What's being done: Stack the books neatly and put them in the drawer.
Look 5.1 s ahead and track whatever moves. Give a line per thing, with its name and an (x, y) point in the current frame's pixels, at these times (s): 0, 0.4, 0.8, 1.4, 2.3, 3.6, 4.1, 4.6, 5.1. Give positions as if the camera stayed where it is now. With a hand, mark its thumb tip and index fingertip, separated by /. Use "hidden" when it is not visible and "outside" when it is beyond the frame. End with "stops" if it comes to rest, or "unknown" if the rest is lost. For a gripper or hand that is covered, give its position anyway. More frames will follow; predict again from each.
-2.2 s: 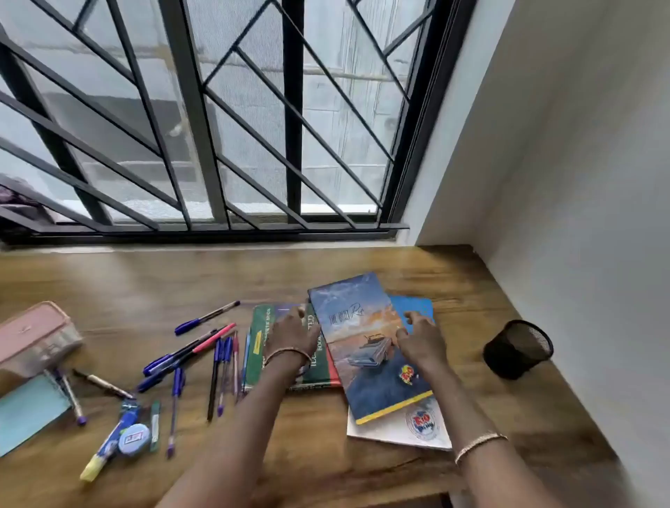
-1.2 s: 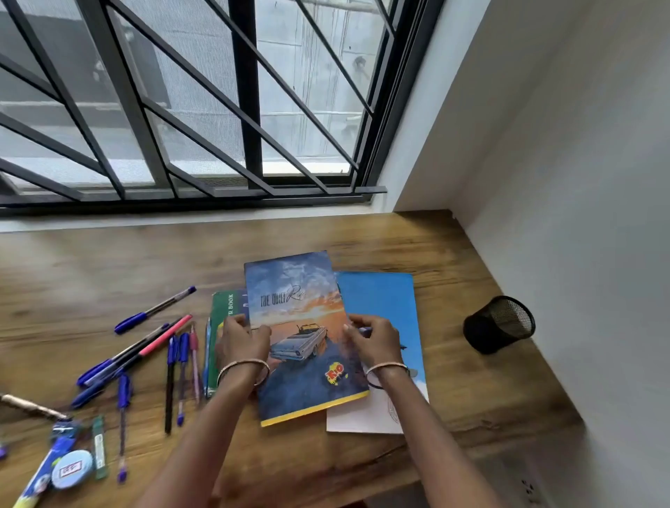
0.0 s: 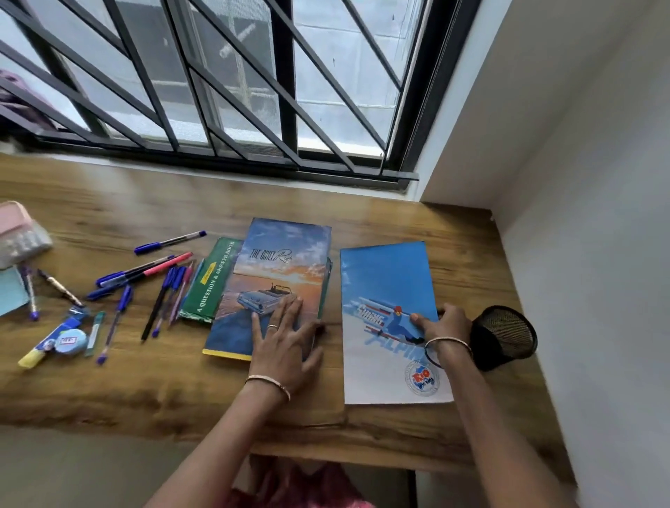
notebook with car and sunset cover: (272, 288) (282, 291) (283, 291) (387, 321) (391, 395) stops
green and red Illustrated Book of Why: (213, 281) (213, 281) (213, 281) (213, 281) (258, 289) (261, 294) (388, 310) (391, 317) (386, 317)
left hand: (320, 347)/(320, 326) (273, 311)/(223, 300) (254, 309)/(234, 306) (355, 346)/(348, 340) (265, 324)/(237, 329) (224, 287)/(222, 297) (349, 287)/(342, 290) (350, 300)/(344, 296) (346, 309)/(339, 301)
right hand: (407, 316)/(423, 317) (406, 313)/(422, 308) (318, 304)/(325, 311) (424, 350)/(431, 336) (424, 351)/(435, 338) (292, 287)/(319, 281) (419, 329)/(438, 320) (424, 330)/(439, 320) (414, 324)/(423, 319)

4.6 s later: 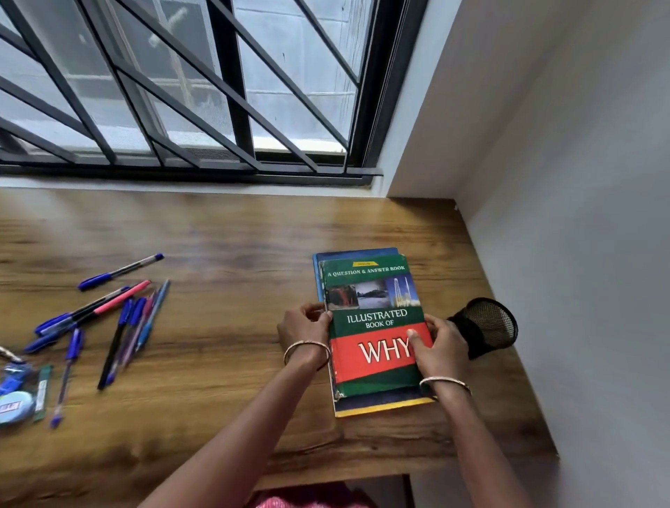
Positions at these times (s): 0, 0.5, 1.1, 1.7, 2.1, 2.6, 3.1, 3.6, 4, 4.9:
notebook with car and sunset cover: (383, 404) (383, 404) (383, 404) (383, 404) (383, 404) (383, 404) (383, 404) (383, 404) (389, 394) (385, 458)
green and red Illustrated Book of Why: (375, 323) (369, 322) (371, 319) (371, 319) (371, 319) (371, 319) (371, 319) (371, 319) (371, 320) (376, 371)
wooden desk drawer: hidden hidden hidden (319, 465) (337, 453) (323, 503) outside outside stops
left hand: (331, 311)/(324, 306) (327, 319)/(319, 311) (306, 458)/(312, 461) (248, 493)/outside (234, 469)/(263, 449) outside outside (321, 467)/(329, 480) (349, 364)/(341, 362) (346, 392)/(353, 402)
right hand: (408, 331)/(421, 318) (398, 327)/(405, 320) (389, 476)/(383, 468) (386, 481)/(370, 488) (386, 449)/(369, 438) outside outside (435, 473)/(429, 481) (414, 343)/(419, 364) (420, 402)/(414, 399)

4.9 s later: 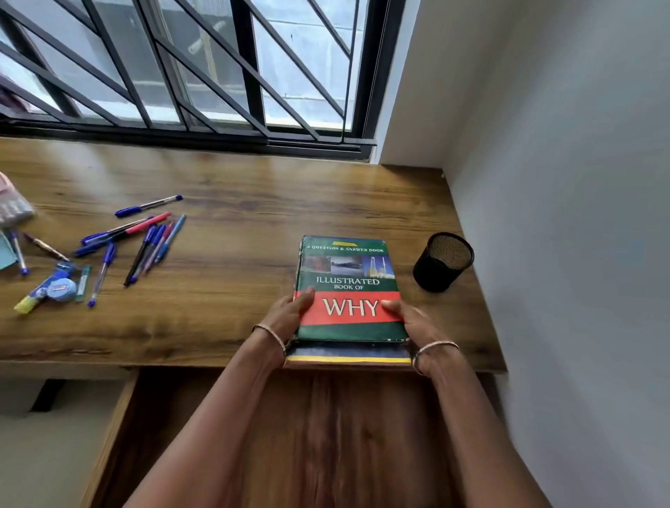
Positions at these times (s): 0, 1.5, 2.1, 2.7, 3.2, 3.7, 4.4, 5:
notebook with car and sunset cover: (349, 354) (385, 491) (391, 449) (392, 429) (383, 439) (383, 439) hidden hidden
green and red Illustrated Book of Why: (348, 287) (378, 417) (394, 400) (392, 392) (384, 398) (384, 398) hidden hidden
wooden desk drawer: (314, 440) (314, 440) (314, 440) (314, 440) (314, 440) (291, 426) (299, 383) (314, 375)
left hand: (317, 293)/(323, 304) (358, 433)/(360, 429) (372, 393)/(363, 380) (353, 405)/(352, 389) outside outside (272, 419)/(279, 395) (305, 382)/(307, 391)
right hand: (378, 304)/(378, 311) (414, 445)/(422, 430) (394, 456)/(398, 458) (393, 449)/(393, 436) outside outside (351, 420)/(353, 406) (367, 375)/(361, 380)

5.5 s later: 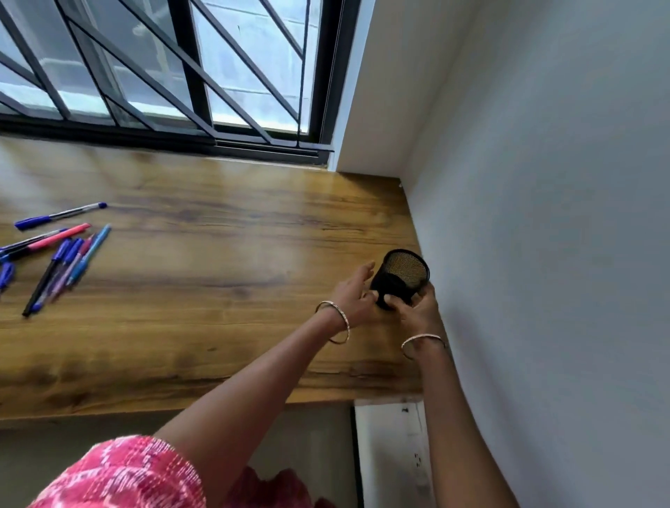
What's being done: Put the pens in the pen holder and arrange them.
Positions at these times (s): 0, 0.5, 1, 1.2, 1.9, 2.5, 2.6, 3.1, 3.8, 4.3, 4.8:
black mesh pen holder: (399, 279) (352, 276) (244, 288) (243, 289) (234, 291) stops
coral red pen: (59, 237) (59, 237) (59, 237) (59, 237) (59, 237) (40, 245) (45, 248) (56, 210) (249, 271) (238, 289) (237, 289)
clear ballpoint pen with blue cap: (5, 277) (5, 277) (5, 277) (5, 277) (5, 277) (3, 275) (5, 274) (5, 273) (216, 260) (232, 262) (232, 262)
left hand: (371, 297)/(373, 266) (337, 293)/(333, 262) (224, 315)/(216, 282) (219, 318)/(211, 285) (7, 291)/(12, 281) (0, 277)/outside outside outside (216, 256)/(212, 251) (202, 260)/(196, 241) (43, 276)/(37, 277)
right hand: (383, 299)/(409, 279) (332, 297)/(363, 275) (226, 317)/(256, 284) (224, 320)/(254, 287) (119, 319)/(106, 316) (34, 243)/(22, 230) (31, 243)/(29, 239) (42, 215)/(43, 209) (241, 254)/(254, 257) (233, 269)/(247, 268) (92, 247)/(94, 246)

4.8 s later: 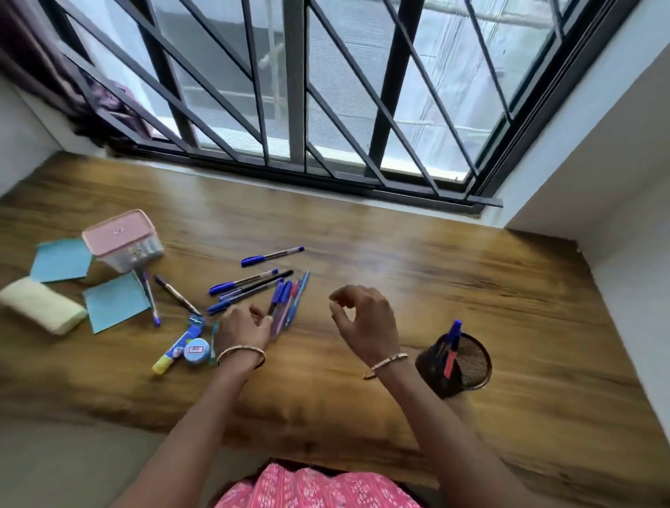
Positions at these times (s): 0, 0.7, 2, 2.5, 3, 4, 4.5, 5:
black pen with blue cap: (274, 301) (248, 315) (444, 338) (450, 339) hidden hidden hidden hidden
translucent ballpoint pen with blue cap: (282, 304) (275, 312) (474, 348) (466, 349) (478, 374) stops
pink pen: (287, 306) (287, 306) (287, 306) (287, 306) (287, 306) (297, 279) (419, 312) (450, 347)
light blue pen: (297, 299) (297, 299) (297, 299) (297, 299) (297, 299) (345, 283) (522, 329) (468, 345)
left hand: (272, 317)/(266, 317) (254, 314)/(249, 320) (458, 349)/(447, 343) (432, 336)/(416, 326) (300, 304)/(294, 309) (296, 282)/(300, 274) (425, 320)/(416, 305) (451, 349)/(441, 334)
right hand: (333, 306)/(332, 304) (267, 304)/(286, 298) (463, 351)/(475, 349) (469, 351)/(481, 342) (371, 303)/(366, 296) (345, 296)/(349, 291) (509, 327)/(525, 324) (458, 352)/(468, 351)

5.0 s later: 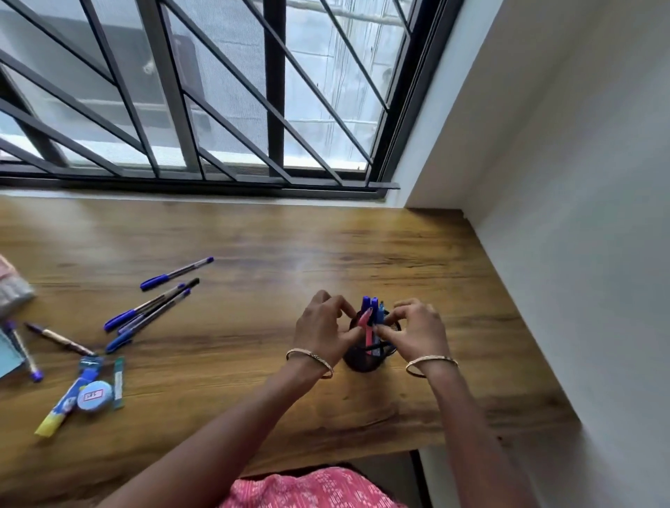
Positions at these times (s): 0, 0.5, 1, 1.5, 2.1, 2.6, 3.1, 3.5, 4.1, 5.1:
pink pen: (365, 323) (376, 345) stops
blue ballpoint pen with blue cap: (148, 320) (148, 320) (148, 320) (125, 324) (151, 318) (249, 302) (351, 316) (354, 320) (353, 319) hidden
pair of blue-capped pens, one black and one clear: (151, 306) (151, 306) (151, 306) (141, 308) (177, 293) (343, 262) (403, 290) (389, 299) (380, 293) (366, 313)
left hand: (363, 325)/(353, 313) (295, 318)/(287, 317) (146, 329)/(147, 323) (129, 323)/(116, 318) (146, 318)/(137, 312) (245, 288)/(245, 279) (356, 303)/(350, 294) (361, 325)/(352, 315) (340, 299)/(332, 297) (209, 281)/(212, 278)
right hand: (372, 326)/(381, 322) (373, 288)/(372, 280) (206, 306)/(200, 303) (154, 300)/(144, 294) (191, 306)/(196, 304) (344, 280)/(346, 268) (395, 308)/(397, 298) (395, 319)/(392, 310) (369, 303)/(372, 305) (359, 299)/(353, 290)

